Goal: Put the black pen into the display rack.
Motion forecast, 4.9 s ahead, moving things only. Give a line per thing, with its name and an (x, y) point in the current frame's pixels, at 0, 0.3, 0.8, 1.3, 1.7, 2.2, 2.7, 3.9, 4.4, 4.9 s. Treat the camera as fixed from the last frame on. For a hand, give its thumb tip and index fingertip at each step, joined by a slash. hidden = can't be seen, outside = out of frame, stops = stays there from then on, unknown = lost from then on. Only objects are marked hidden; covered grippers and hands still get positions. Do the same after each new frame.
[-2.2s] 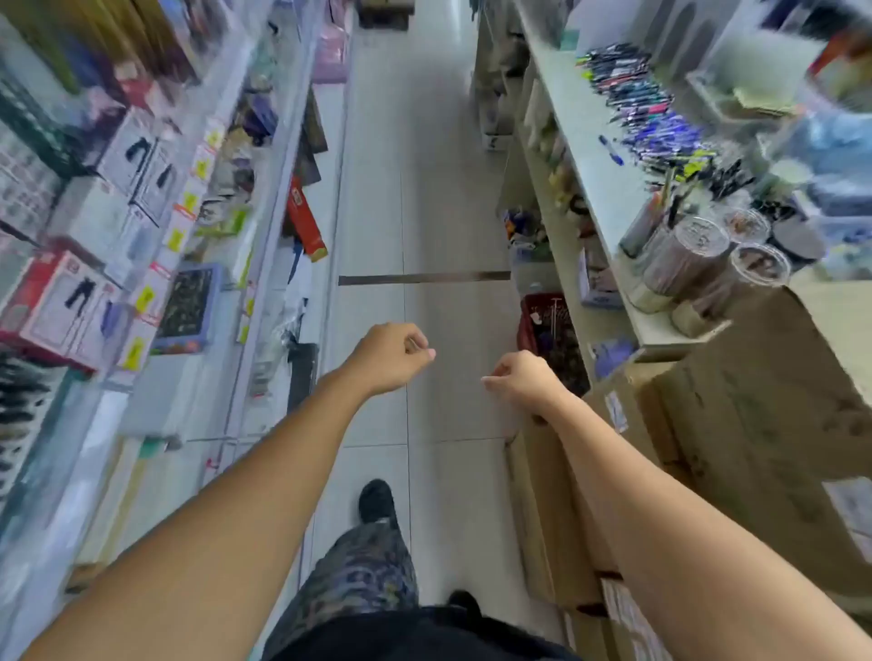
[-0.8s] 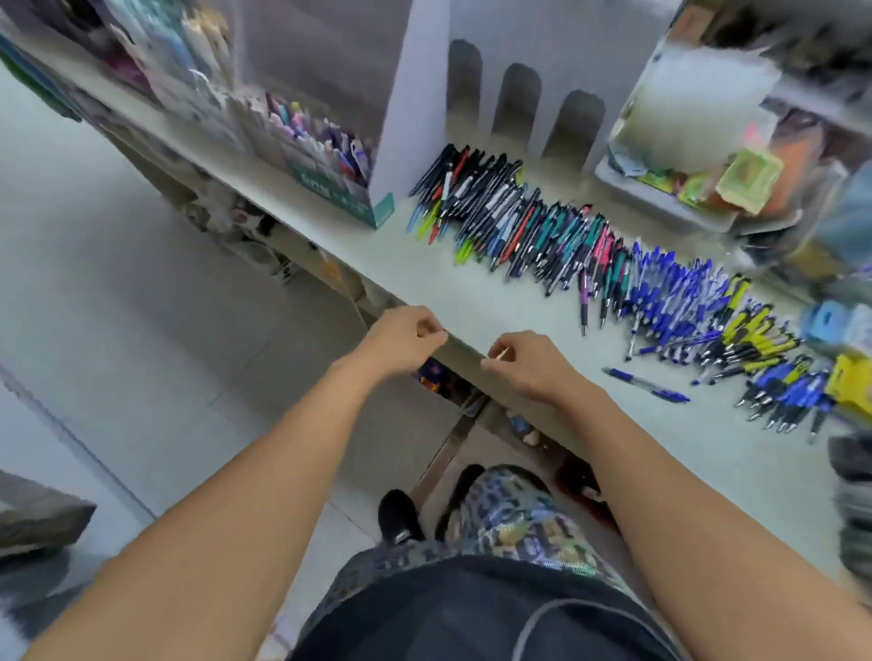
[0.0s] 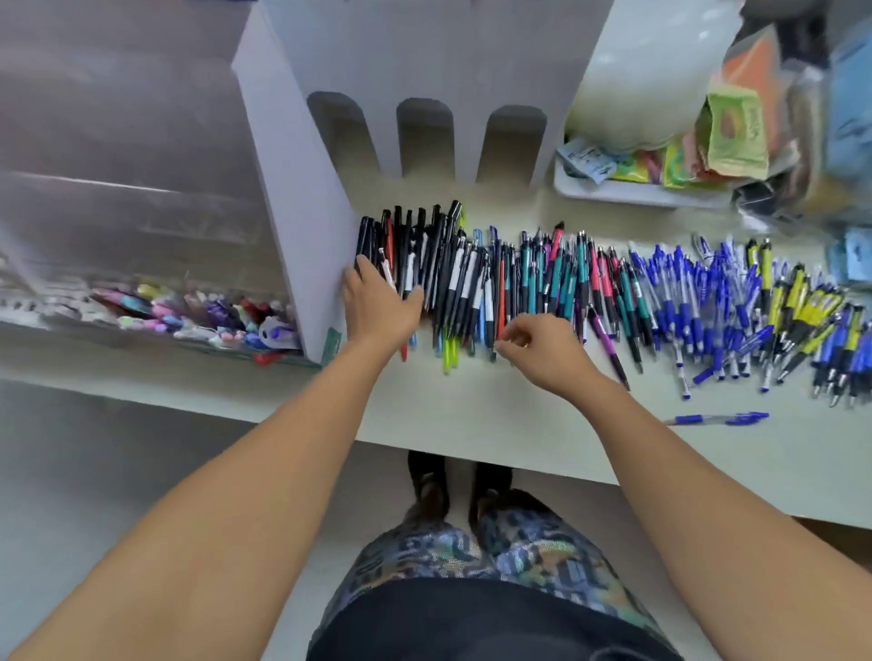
pile of assorted pens: (606, 297) (601, 293) (600, 295) (649, 301) (656, 295) (661, 296) (638, 297) (581, 291) (572, 295) (571, 319)
clear blue pen: (718, 420) (718, 420) (718, 420) (718, 420) (718, 420) (748, 411) (776, 402) hidden hidden hidden
left hand: (417, 286)/(357, 259) (432, 263)/(350, 248) (462, 261)/(370, 251) (525, 276)/(455, 249) (594, 280)/(514, 271) (623, 285)/(546, 267) (620, 282)/(550, 262) (566, 272)/(504, 246) (545, 257)/(479, 235) (550, 276)/(504, 239)
right hand: (500, 341)/(503, 348) (504, 311)/(499, 318) (480, 316)/(503, 319) (511, 324)/(545, 321) (742, 344)/(751, 384) (777, 308)/(787, 318) (838, 323)/outside (680, 284)/(719, 297) (682, 220)/(711, 219) (649, 255)/(657, 237)

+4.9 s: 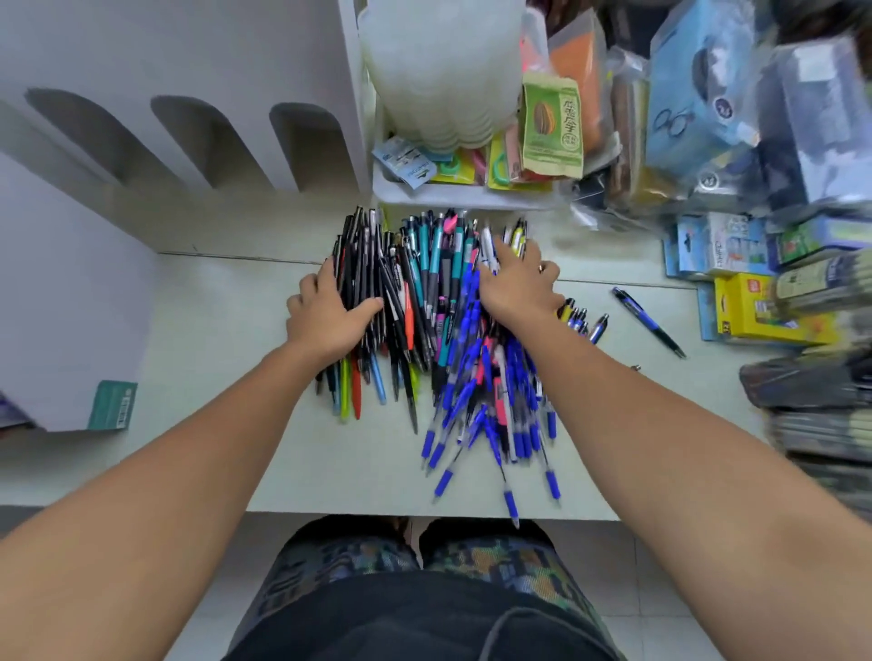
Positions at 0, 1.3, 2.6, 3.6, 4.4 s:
pile of assorted pens: (443, 327) (435, 335) (413, 350) (425, 351) (435, 350)
left hand: (376, 294)/(327, 254) (364, 255)/(310, 234) (230, 429)/(177, 437) (319, 312)/(268, 309) (302, 290)/(236, 318)
right hand: (483, 262)/(496, 241) (395, 249)/(402, 216) (377, 402)/(388, 391) (438, 448)/(467, 460) (594, 318)/(628, 354)

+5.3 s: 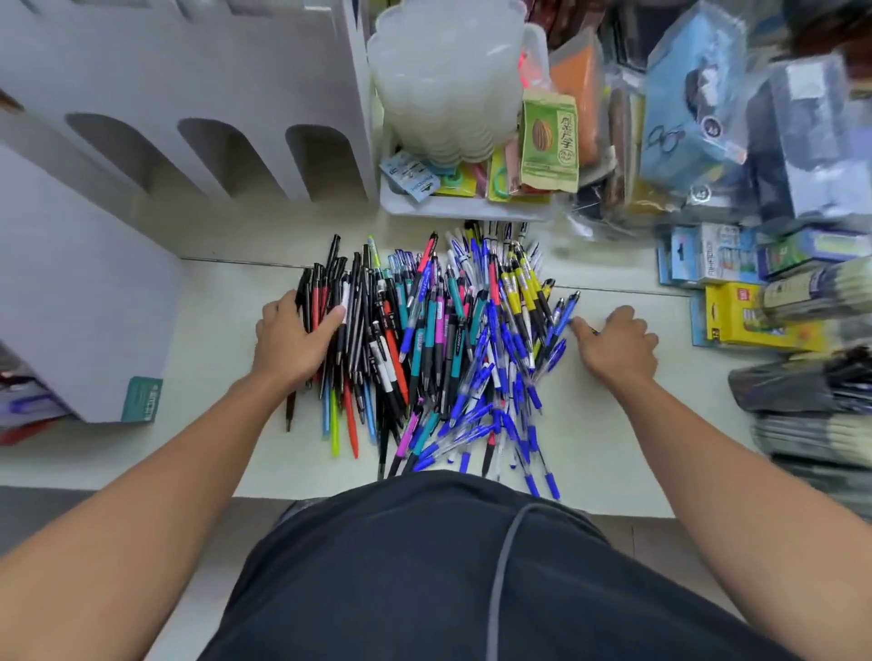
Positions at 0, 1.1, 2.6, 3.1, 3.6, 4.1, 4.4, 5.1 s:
bundle of mostly black pens: hidden (323, 311) (183, 267) (218, 262) (273, 299) (269, 324) (260, 329) (249, 380)
left hand: (340, 304)/(294, 291) (331, 330)/(303, 332) (207, 299)/(193, 263) (258, 274)/(241, 255) (288, 320)/(285, 292) (290, 348)/(291, 322) (284, 358)/(284, 342) (278, 401)/(290, 378)
right hand: (576, 317)/(619, 325) (365, 351)/(384, 362) (259, 408)/(280, 386) (363, 305)/(307, 329) (270, 220)/(296, 191) (262, 267)/(262, 280) (245, 220)/(250, 246) (327, 277)/(327, 292)

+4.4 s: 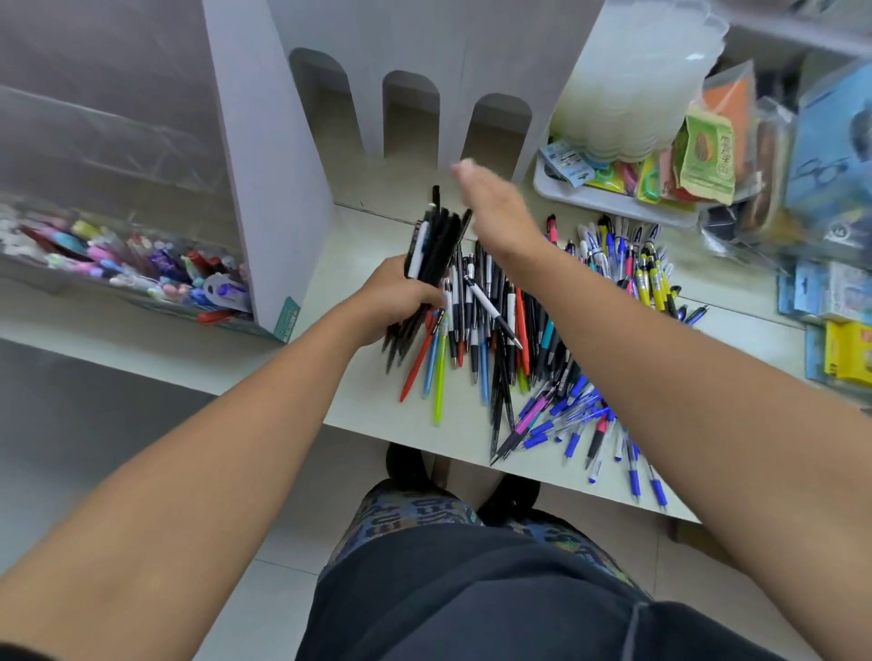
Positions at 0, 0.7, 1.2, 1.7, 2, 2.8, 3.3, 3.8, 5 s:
bundle of mostly black pens: (422, 273) (426, 311) (265, 370) outside outside outside outside outside outside
left hand: (438, 304)/(441, 289) (451, 335)/(458, 318) (320, 376)/(317, 353) outside/(26, 327) outside outside outside outside outside
right hand: (465, 162)/(446, 191) (521, 228)/(505, 247) (297, 307)/(324, 312) outside outside outside outside outside outside

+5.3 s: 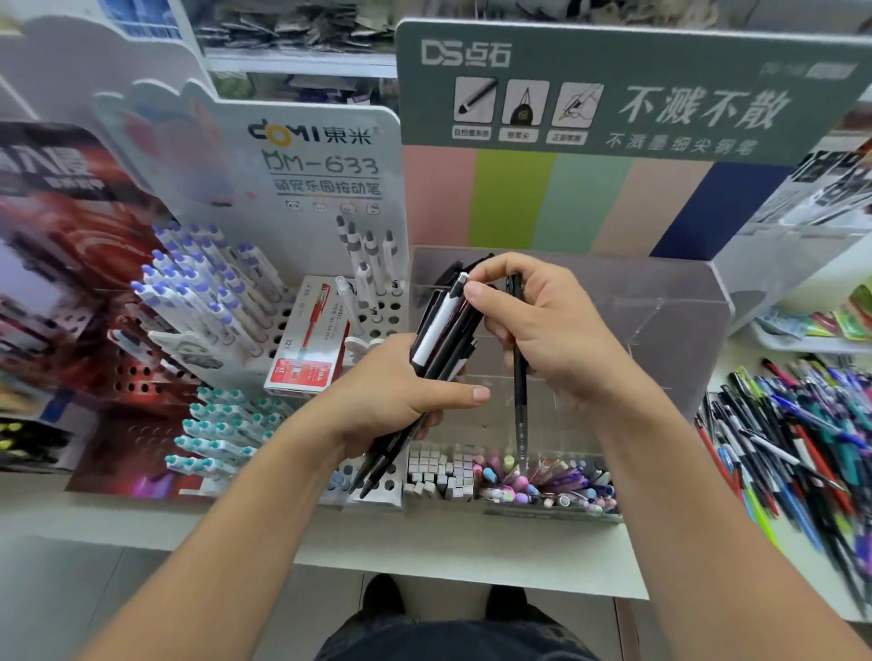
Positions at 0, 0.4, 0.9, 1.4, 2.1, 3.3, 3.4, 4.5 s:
bundle of mostly black pens: (425, 371) (406, 357) (373, 351) (357, 340) (369, 333) (275, 310) (288, 296) (362, 278)
small bunch of black pens: (519, 368) (494, 328) (552, 241) (481, 194) (491, 241) hidden hidden hidden
black pen: hidden hidden hidden hidden hidden (352, 311) (352, 311) (503, 224)
left hand: (489, 395)/(449, 376) (468, 363)/(444, 364) (426, 318)/(409, 344) (423, 322)/(392, 327) (420, 316)/(394, 331) (306, 318)/(290, 298) (297, 324)/(290, 301) (425, 261)/(421, 271)
right hand: (471, 284)/(470, 290) (480, 271)/(474, 275) (609, 165)/(605, 189) (487, 136)/(501, 158) (534, 194)/(537, 210) (412, 274)/(393, 271) (397, 272)/(385, 261) (502, 192)/(506, 209)

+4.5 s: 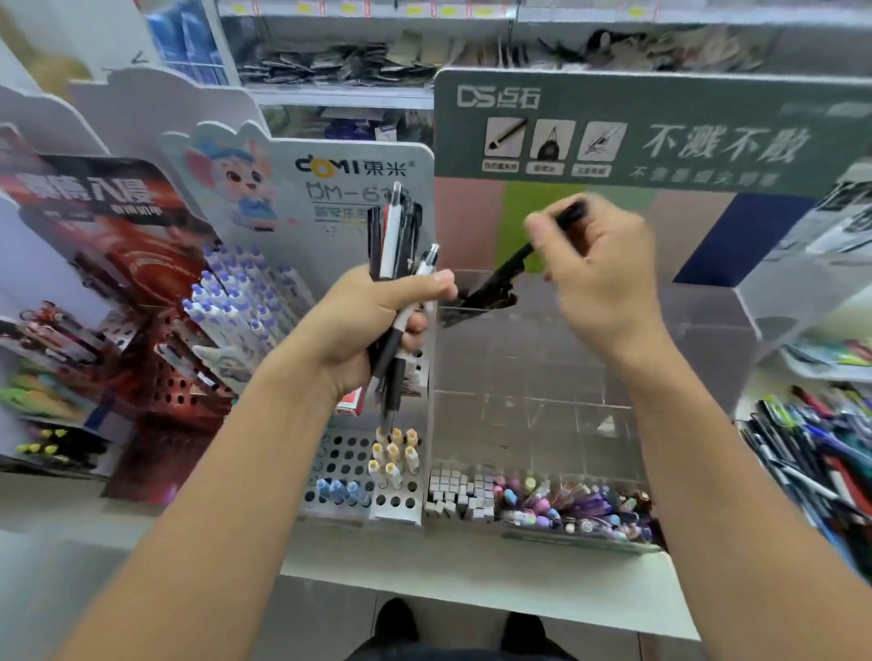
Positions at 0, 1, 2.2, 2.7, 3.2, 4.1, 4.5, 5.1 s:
bundle of mostly black pens: (395, 300) (484, 365) (426, 375) (480, 384) (460, 374) (520, 372) (441, 391) (511, 386)
black pen: hidden (567, 291) (503, 267) stops
left hand: (454, 285)/(450, 294) (552, 395)/(534, 374) (483, 375)/(513, 359) (534, 375)/(548, 399) (505, 370)/(520, 353) (533, 380)/(545, 356) (484, 365)/(492, 358) (567, 394)/(603, 381)
right hand: (528, 221)/(531, 237) (583, 260)/(588, 265) (491, 277)/(490, 292) (543, 314)/(550, 293) (537, 307)/(540, 292) (525, 329)/(523, 331) (597, 166)/(596, 174) (560, 276)/(544, 271)

